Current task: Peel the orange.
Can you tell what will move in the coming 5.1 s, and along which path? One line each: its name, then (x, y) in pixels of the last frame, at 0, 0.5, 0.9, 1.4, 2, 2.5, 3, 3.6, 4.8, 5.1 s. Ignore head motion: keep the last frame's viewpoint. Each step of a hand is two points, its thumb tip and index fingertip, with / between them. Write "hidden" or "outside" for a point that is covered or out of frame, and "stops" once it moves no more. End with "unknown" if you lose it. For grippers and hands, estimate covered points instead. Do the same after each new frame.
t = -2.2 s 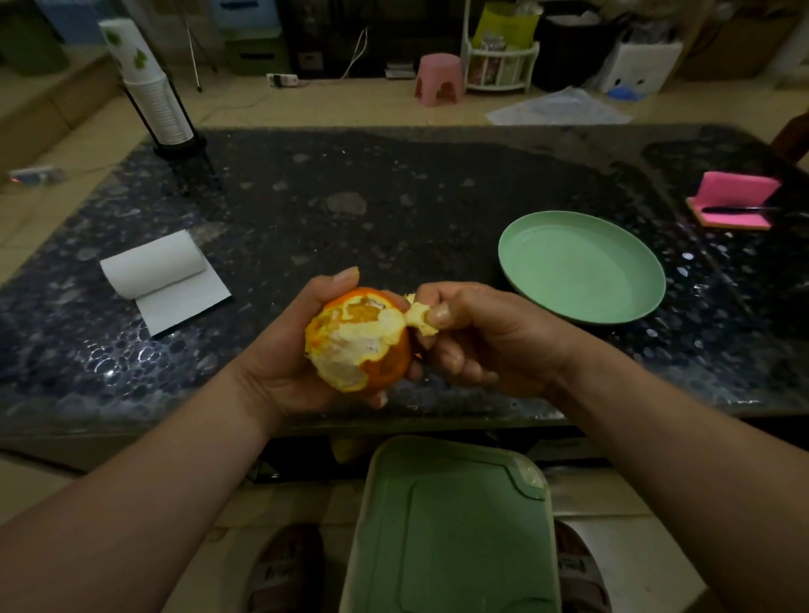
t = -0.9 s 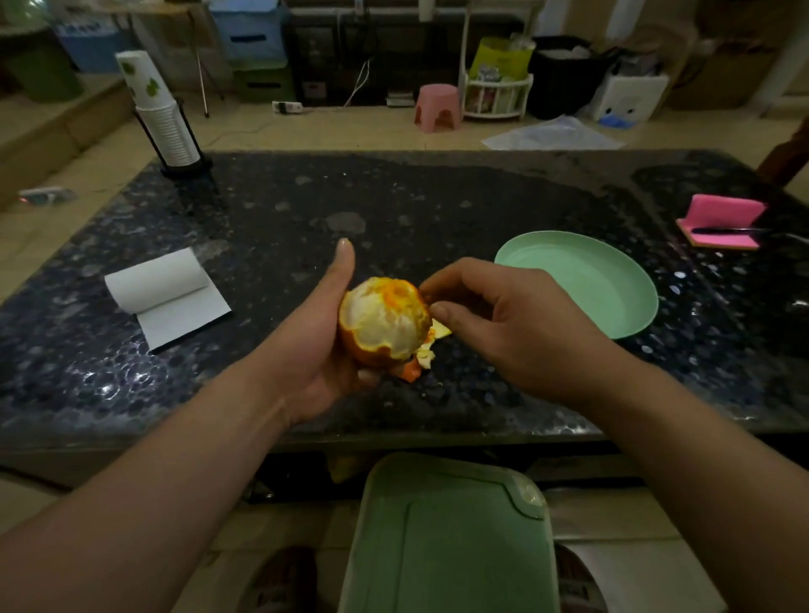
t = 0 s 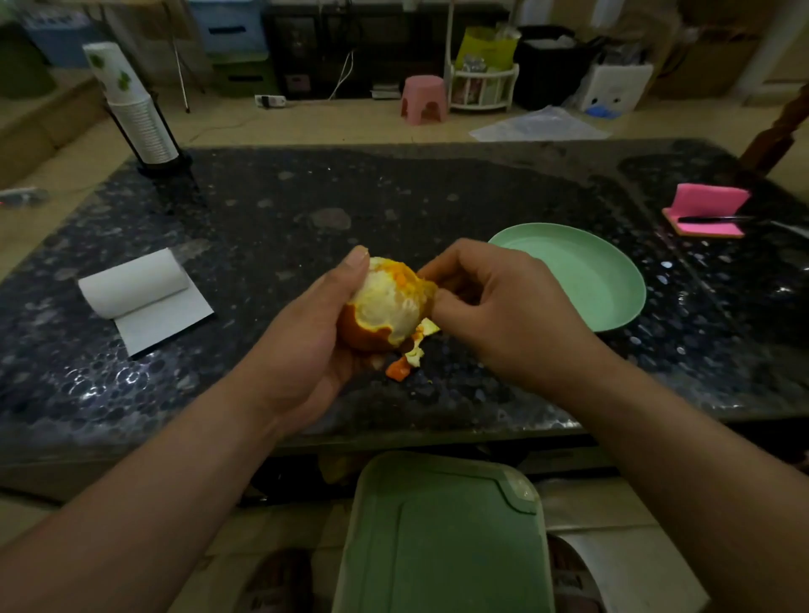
orange: (384, 305) (382, 305) (365, 299) (350, 304) (338, 305) (359, 323) (374, 324) (373, 314) (362, 303) (351, 317)
left hand: (364, 253)/(400, 284) (363, 246)/(399, 287) (335, 238)/(407, 285) (324, 249)/(397, 284) (308, 259)/(373, 290) (339, 261)/(382, 297) (354, 258)/(390, 292) (341, 251)/(383, 281) (331, 237)/(404, 278) (341, 248)/(415, 302)
right hand: (426, 295)/(424, 288) (436, 306)/(438, 331) (425, 299)/(426, 327) (408, 289)/(409, 316) (421, 325)/(408, 318) (400, 314)/(393, 298) (413, 317)/(418, 315) (421, 307)/(413, 309) (422, 294)/(426, 294) (423, 310)/(427, 312)

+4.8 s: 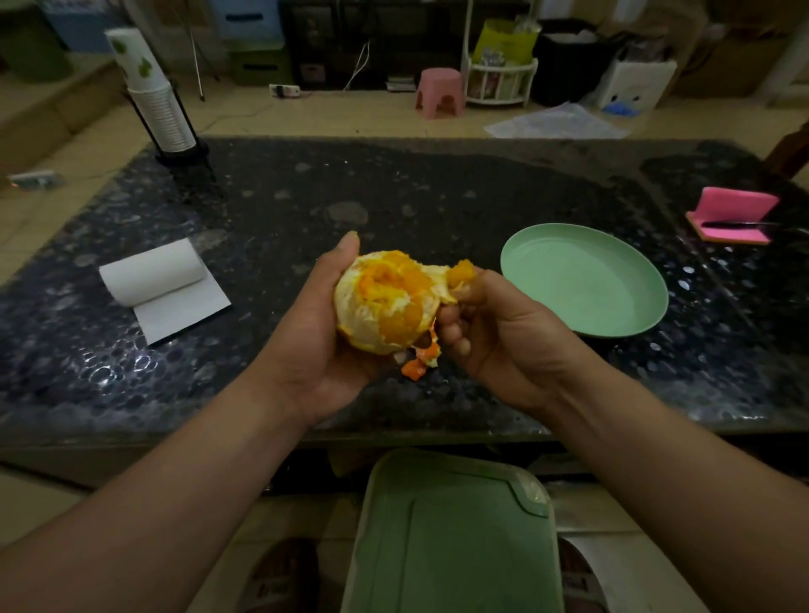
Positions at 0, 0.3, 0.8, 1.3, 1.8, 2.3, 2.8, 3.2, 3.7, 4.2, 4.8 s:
orange: (386, 302) (376, 316) (310, 326) (350, 309) (356, 310) (359, 314) (363, 314) (379, 316) (390, 335) (383, 329) (385, 325)
left hand: (357, 234)/(430, 278) (367, 245)/(439, 303) (339, 257)/(389, 320) (348, 258)/(392, 302) (353, 260)/(399, 303) (356, 262)/(399, 306) (356, 259)/(397, 298) (368, 258)/(411, 296) (388, 273)/(414, 305) (388, 268)/(413, 303) (382, 261)/(416, 301)
right hand: (445, 295)/(452, 295) (448, 311)/(454, 314) (477, 297)/(476, 292) (447, 322)/(436, 312) (442, 324)/(443, 335) (448, 306)/(427, 300) (434, 292)/(433, 315) (426, 309)/(417, 293) (432, 324)/(418, 310) (422, 317)/(410, 309) (438, 298)/(425, 307)

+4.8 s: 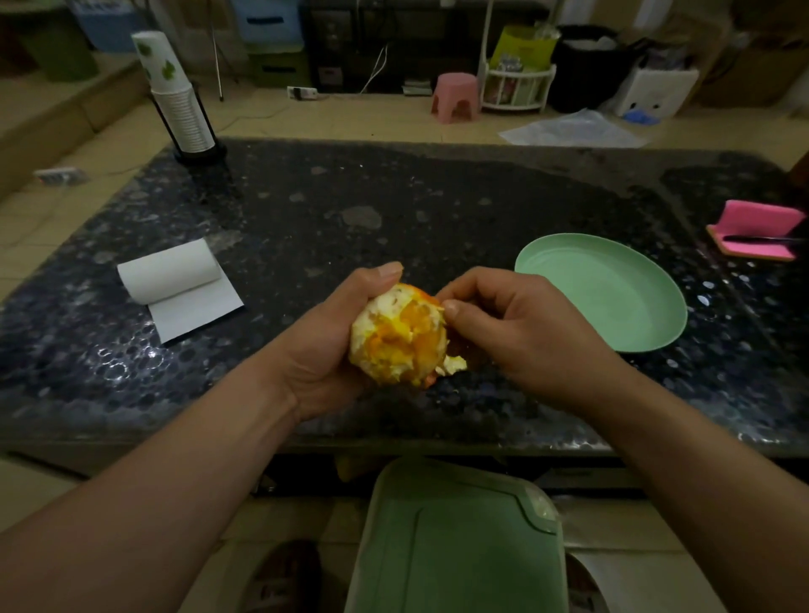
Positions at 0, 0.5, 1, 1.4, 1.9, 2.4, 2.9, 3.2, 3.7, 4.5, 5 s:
orange: (398, 335) (392, 324) (394, 327) (399, 330) (401, 329) (404, 329) (412, 329) (401, 346) (402, 345) (385, 314) (372, 307)
left hand: (398, 270)/(431, 312) (374, 284)/(417, 308) (383, 268)/(425, 316) (394, 270)/(418, 311) (399, 264)/(421, 301) (398, 262)/(433, 302) (398, 256)/(440, 312) (418, 286)/(424, 320) (413, 287)/(425, 310) (374, 256)/(422, 292) (341, 259)/(390, 287)
right hand: (452, 309)/(439, 318) (446, 306)/(426, 305) (442, 312)/(432, 311) (441, 324)/(434, 320) (442, 326)/(432, 323) (452, 331)/(433, 326) (451, 320)/(439, 325) (435, 327)/(421, 318) (454, 315)/(429, 311) (444, 300)/(426, 294) (436, 309)/(422, 288)

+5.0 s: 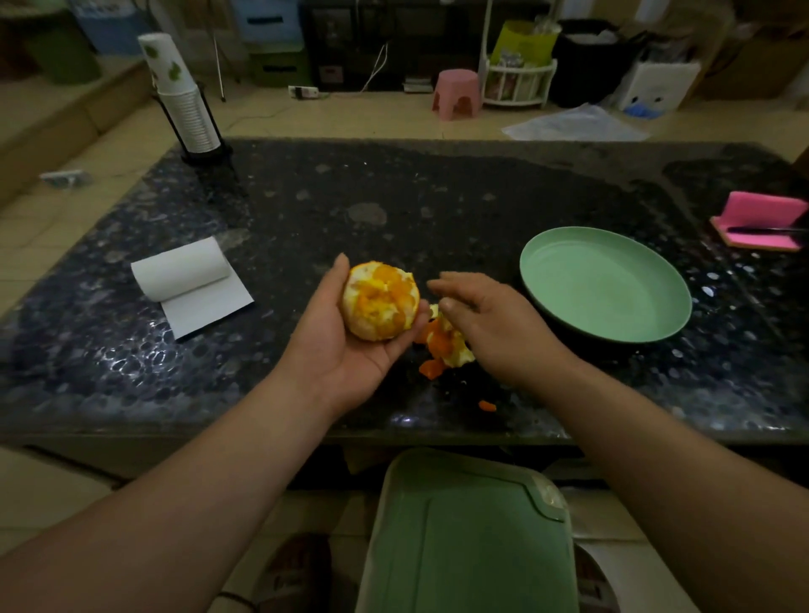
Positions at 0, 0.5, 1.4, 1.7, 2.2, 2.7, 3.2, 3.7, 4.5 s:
orange: (380, 301) (387, 289) (411, 305) (415, 307) (411, 302) (414, 309) (415, 309) (397, 293) (403, 298)
left hand: (350, 254)/(398, 281) (354, 242)/(411, 267) (394, 256)/(416, 277) (396, 256)/(415, 279) (392, 249)/(424, 274) (402, 253)/(421, 279) (403, 253)/(422, 277) (375, 240)/(413, 268) (380, 246)/(423, 273)
right hand: (443, 302)/(429, 282) (438, 291)/(422, 275) (440, 310)/(428, 291) (453, 311)/(435, 299) (446, 294)/(435, 292) (451, 308)/(434, 302) (453, 318)/(438, 303) (440, 292)/(427, 308) (439, 322)/(439, 317)

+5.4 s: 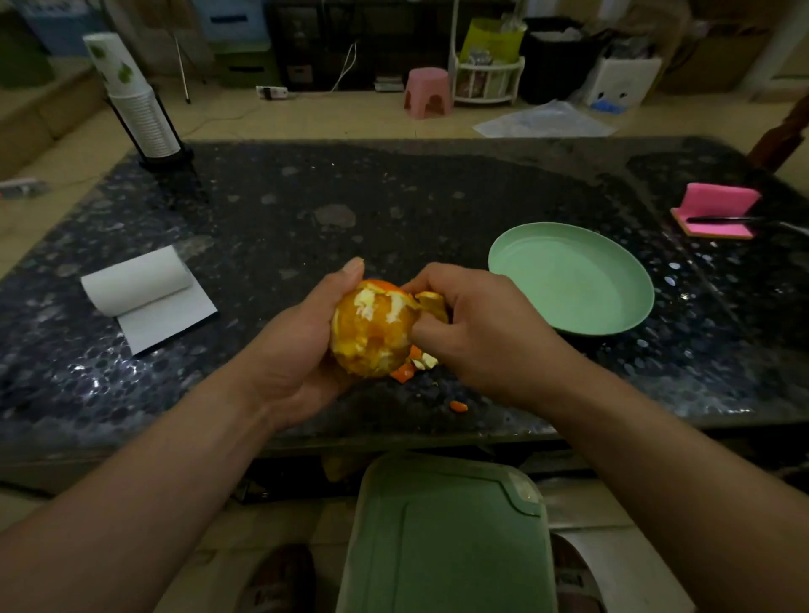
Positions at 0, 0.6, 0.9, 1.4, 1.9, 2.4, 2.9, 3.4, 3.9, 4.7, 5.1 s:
orange: (374, 329) (369, 317) (353, 310) (339, 308) (365, 332) (376, 331) (376, 339) (379, 349) (370, 356) (377, 361) (380, 363)
left hand: (366, 264)/(402, 302) (349, 255)/(404, 292) (333, 255)/(399, 288) (333, 272)/(391, 294) (350, 283)/(388, 310) (371, 268)/(386, 296) (376, 271)/(387, 307) (387, 289)/(389, 327) (388, 291)/(391, 330) (395, 292)/(396, 334) (395, 298)/(396, 336)
right hand: (417, 319)/(404, 312) (425, 296)/(401, 287) (415, 295)/(396, 281) (416, 290)/(396, 273) (413, 303)/(400, 293) (405, 309)/(397, 300) (400, 326)/(392, 302) (402, 328)/(403, 320) (393, 338)/(409, 338) (402, 337)/(412, 341) (411, 334)/(422, 342)

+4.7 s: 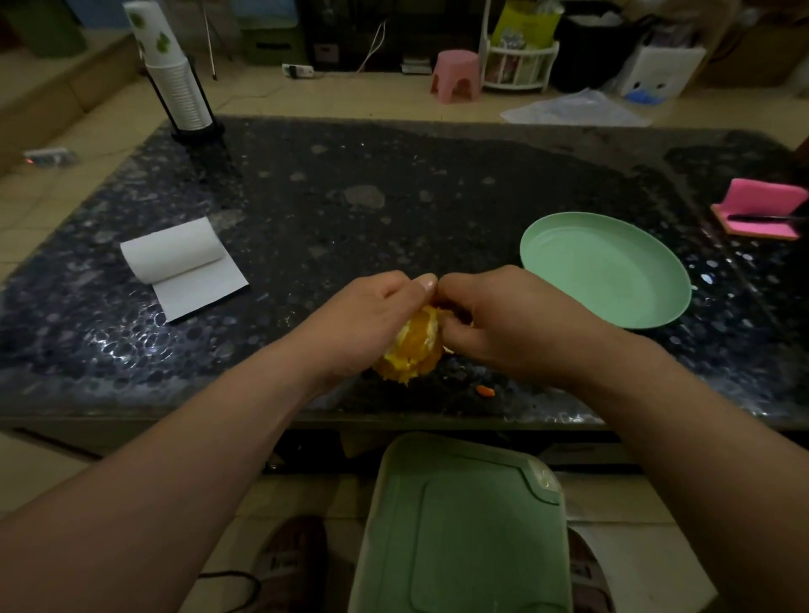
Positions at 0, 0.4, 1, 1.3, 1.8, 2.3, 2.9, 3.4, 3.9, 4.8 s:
orange: (410, 340) (413, 342) (381, 284) (382, 268) (410, 248) (418, 245) (421, 239) (428, 246) (428, 242) (430, 256)
left hand: (433, 272)/(429, 315) (434, 278)/(429, 317) (355, 245)/(398, 270) (347, 243)/(410, 259) (377, 228)/(428, 242) (462, 273)/(410, 233) (412, 237)/(414, 243) (415, 239)/(415, 243) (411, 234)/(421, 252) (408, 244)/(420, 267)
right hand: (436, 318)/(446, 322) (445, 316)/(455, 324) (448, 286)/(429, 278) (412, 307)/(413, 268) (454, 261)/(429, 246) (463, 270)/(438, 255) (457, 266)/(430, 280) (446, 277)/(428, 291) (449, 280)/(435, 284) (442, 291)/(433, 321)

